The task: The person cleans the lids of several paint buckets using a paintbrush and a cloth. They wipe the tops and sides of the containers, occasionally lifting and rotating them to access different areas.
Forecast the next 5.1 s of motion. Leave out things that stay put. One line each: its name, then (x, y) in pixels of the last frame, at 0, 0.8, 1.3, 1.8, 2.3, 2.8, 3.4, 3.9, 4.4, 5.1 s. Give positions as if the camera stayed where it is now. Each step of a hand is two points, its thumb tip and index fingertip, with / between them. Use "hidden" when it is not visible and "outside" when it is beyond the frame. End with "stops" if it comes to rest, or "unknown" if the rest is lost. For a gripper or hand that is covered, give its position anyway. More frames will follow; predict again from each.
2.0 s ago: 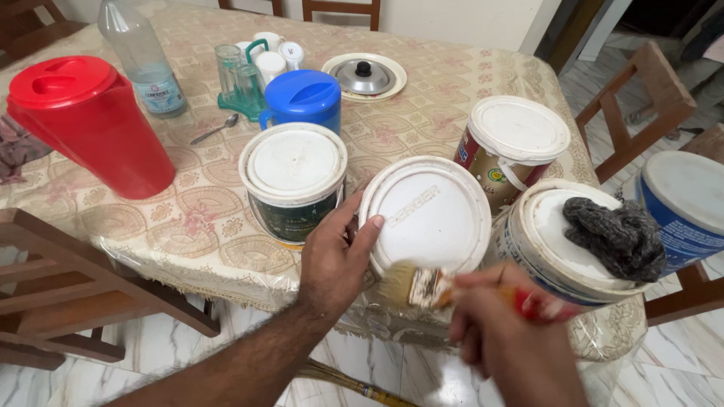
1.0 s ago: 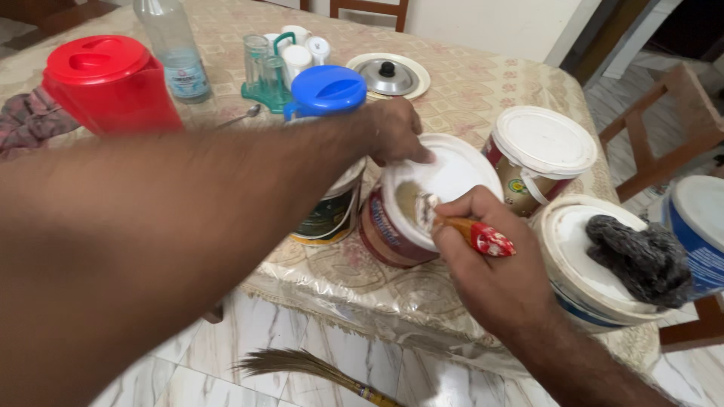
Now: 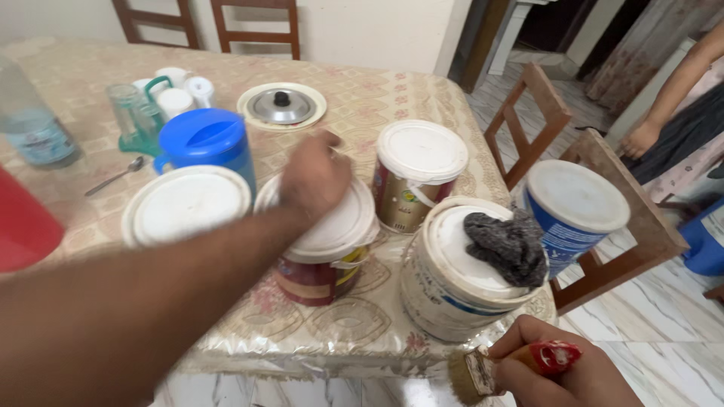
paintbrush with red-tipped handle: (511, 367) (621, 337) (655, 209) (568, 259) (631, 243) (638, 342) (617, 368) (620, 266) (637, 278) (567, 354)
white paint bucket with blue label: (466, 274) (466, 274) (495, 258) (503, 283) (518, 302) (520, 302) (506, 302) (496, 296) (488, 291) (470, 286)
dark grey cloth: (506, 248) (335, 176) (306, 197) stops
left hand: (347, 159)/(336, 140) (354, 168)/(338, 147) (456, 243)/(423, 263) (479, 302)/(452, 288) (475, 317)/(451, 305) (480, 310)/(451, 289) (458, 320)/(432, 299) (459, 322)/(435, 302) (456, 317)/(420, 275) (460, 243)/(441, 241)
right hand: (499, 369)/(506, 356) (611, 346)/(610, 336) (659, 211)/(648, 207) (585, 248)/(573, 248) (632, 251)/(622, 249) (632, 329)/(629, 330) (613, 354)/(609, 362) (604, 272)/(599, 260) (637, 280)/(633, 260) (552, 366)/(549, 368)

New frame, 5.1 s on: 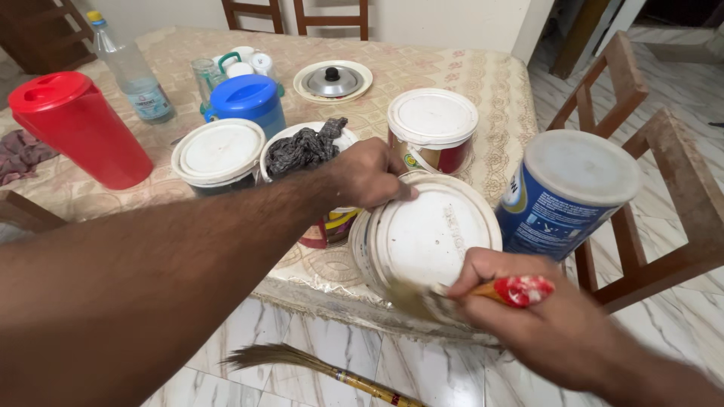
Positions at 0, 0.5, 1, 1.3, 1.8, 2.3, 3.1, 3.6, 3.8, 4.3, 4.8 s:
paintbrush with red-tipped handle: (473, 294) (572, 236) (541, 320) (532, 335) (522, 232) (594, 269) (642, 155) (603, 94) (615, 115) (612, 93) (653, 201)
white paint bucket with blue label: (428, 240) (427, 247) (434, 254) (426, 258) (417, 263) (389, 234) (387, 216) stops
maroon and gold paint bucket: (431, 133) (431, 133) (431, 133) (431, 133) (431, 133) (431, 133) (431, 133) (431, 133) (444, 123) (515, 189) (545, 240)
blue tin with translucent lid: (562, 198) (562, 198) (562, 198) (562, 198) (562, 198) (562, 198) (564, 181) (493, 122) (506, 122) stops
left hand: (412, 194)/(402, 195) (415, 200)/(410, 194) (413, 208)/(401, 205) (408, 214)/(397, 202) (385, 222)/(378, 211) (345, 206)/(343, 220) (574, 163)/(545, 198) (478, 114)/(471, 131) (461, 107)/(455, 122) (490, 203)/(481, 214) (496, 263)/(476, 262)
right hand: (454, 302)/(455, 305) (546, 243)/(542, 249) (529, 299)/(533, 312) (520, 315)/(518, 319) (507, 228)/(500, 224) (588, 257)/(579, 252) (675, 144)/(654, 149) (620, 82)/(607, 88) (626, 101)/(616, 105) (621, 87)/(604, 86) (646, 202)/(625, 201)

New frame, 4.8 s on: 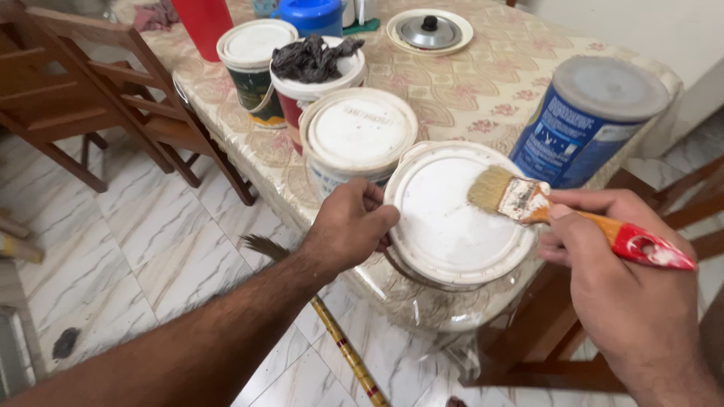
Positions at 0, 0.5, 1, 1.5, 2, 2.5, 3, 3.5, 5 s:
paintbrush with red-tipped handle: (577, 219) (441, 319) (587, 330) (628, 349) (533, 286) (472, 335) (496, 249) (490, 258) (658, 289)
maroon and gold paint bucket: (460, 219) (454, 263) (462, 275) (452, 272) (438, 268) (422, 254) (411, 241) (419, 245) (437, 321)
left hand: (395, 212)/(387, 208) (387, 258)/(379, 241) (396, 256)/(391, 237) (391, 260)/(385, 240) (370, 260)/(368, 246) (359, 258)/(357, 242) (381, 189)/(360, 174) (374, 201)/(365, 201) (405, 288)/(383, 249)
right hand: (562, 213)/(552, 208) (430, 315)/(425, 300) (563, 312)/(552, 308) (564, 353)/(556, 331) (501, 290)/(490, 277) (464, 319)/(465, 320) (504, 250)/(493, 240) (466, 239)/(467, 262) (602, 265)/(605, 262)

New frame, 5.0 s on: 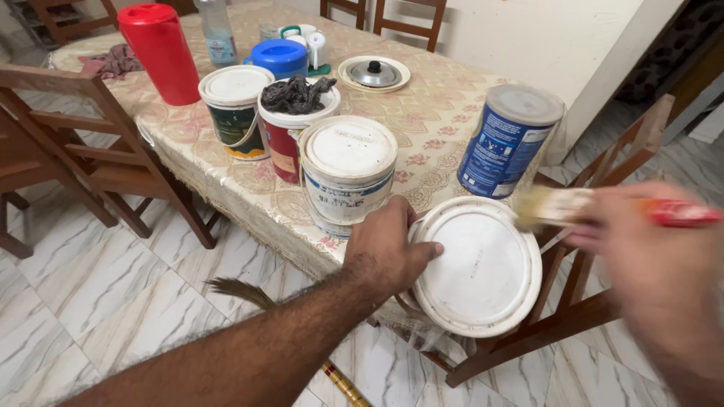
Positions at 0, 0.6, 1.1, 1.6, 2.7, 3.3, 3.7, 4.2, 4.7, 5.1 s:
paintbrush with red-tipped handle: (617, 209) (613, 236) (531, 229) hidden hidden hidden hidden hidden hidden hidden
white paint bucket with blue label: (348, 173) (348, 173) (348, 173) (348, 173) (348, 173) (329, 141) (329, 148) (339, 164) (351, 163) (358, 158)
maroon and gold paint bucket: (471, 268) (458, 248) (446, 214) (443, 222) (306, 75) stops
dark grey cloth: (294, 95) (294, 95) (294, 95) (294, 95) (412, 161) (413, 218) (399, 220) (393, 221) (401, 223) (395, 197)
left hand: (437, 251)/(408, 227) (421, 222)/(393, 207) (413, 167)/(408, 148) (375, 109)/(369, 101) (320, 79)/(316, 93) (322, 138)/(310, 144) (321, 138)/(316, 144) (323, 139)/(318, 146) (325, 139)/(316, 146) (296, 123)/(295, 138)
right hand: (579, 202)/(579, 202) (599, 224)/(603, 217) (544, 220)/(524, 226) (487, 206)/(482, 209) (419, 81)/(423, 66) (382, 147)/(389, 145) (362, 130)/(369, 128) (333, 130)/(334, 122) (401, 153)/(409, 152) (380, 127)/(375, 141)

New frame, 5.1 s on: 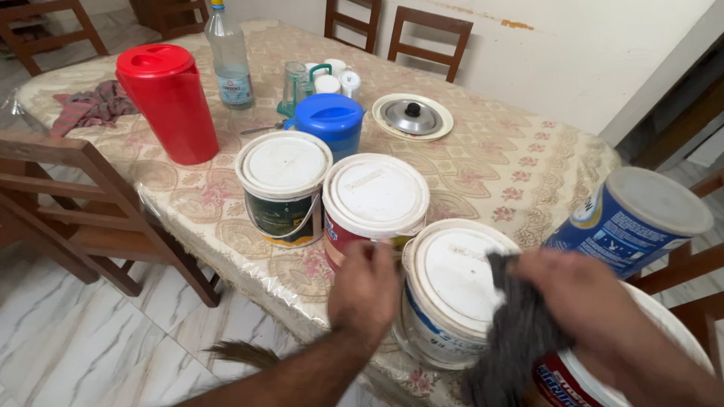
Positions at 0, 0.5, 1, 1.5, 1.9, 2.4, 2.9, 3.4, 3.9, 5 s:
red and yellow paint bucket: (373, 209) (376, 197) (377, 201) (368, 200) (363, 198) (370, 197) (375, 200) (384, 205) (374, 199) (369, 209)
dark grey cloth: (515, 333) (435, 237) (426, 275) (438, 260) (435, 258) (424, 279) (417, 278) (407, 290) (419, 264) (403, 193)
left hand: (386, 244)/(373, 252) (367, 206)/(342, 181) (344, 196)/(336, 185) (344, 201)/(332, 181) (338, 196)/(329, 179) (341, 196)/(331, 174) (338, 199)/(343, 193) (346, 189)/(345, 185) (338, 176)/(340, 176) (333, 186)/(325, 171)
right hand: (517, 265)/(504, 277) (378, 166)/(379, 162) (390, 191)/(391, 189) (395, 160)/(401, 164) (372, 157)/(381, 160) (354, 192)/(352, 188) (376, 212)/(370, 210) (361, 186)/(362, 176) (440, 231)/(429, 226) (388, 179)/(393, 171)

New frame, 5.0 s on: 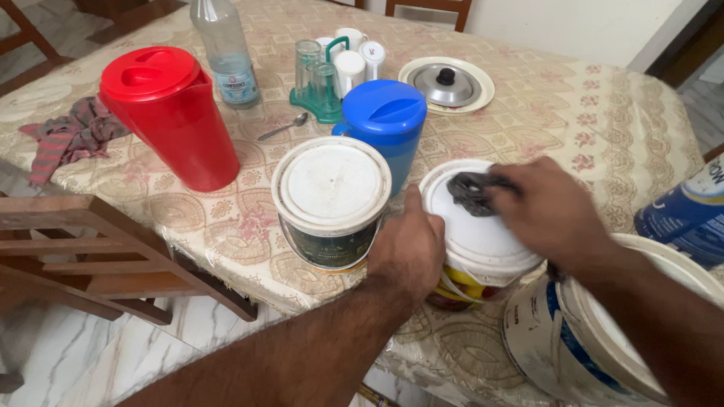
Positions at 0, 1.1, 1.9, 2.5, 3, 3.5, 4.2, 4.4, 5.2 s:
red and yellow paint bucket: (475, 237) (474, 245) (483, 240) (472, 231) (471, 231) (473, 240) (477, 236) (479, 235) (469, 219)
dark grey cloth: (477, 192) (474, 227) (478, 227) (474, 219) (460, 231) (464, 173) (476, 175) (498, 194) (594, 183)
left hand: (432, 218)/(405, 192) (427, 219)/(417, 195) (438, 215)/(423, 193) (426, 218)/(402, 185) (424, 218)/(401, 187) (430, 218)/(404, 190) (431, 214)/(405, 183) (432, 218)/(406, 189) (423, 225)/(402, 201)
right hand: (498, 196)/(495, 182) (472, 245)/(473, 214) (479, 242)/(479, 214) (475, 230)/(473, 204) (468, 249)/(461, 228) (471, 177)/(469, 164) (491, 181)/(483, 164) (509, 198)/(508, 187) (613, 161)/(612, 154)

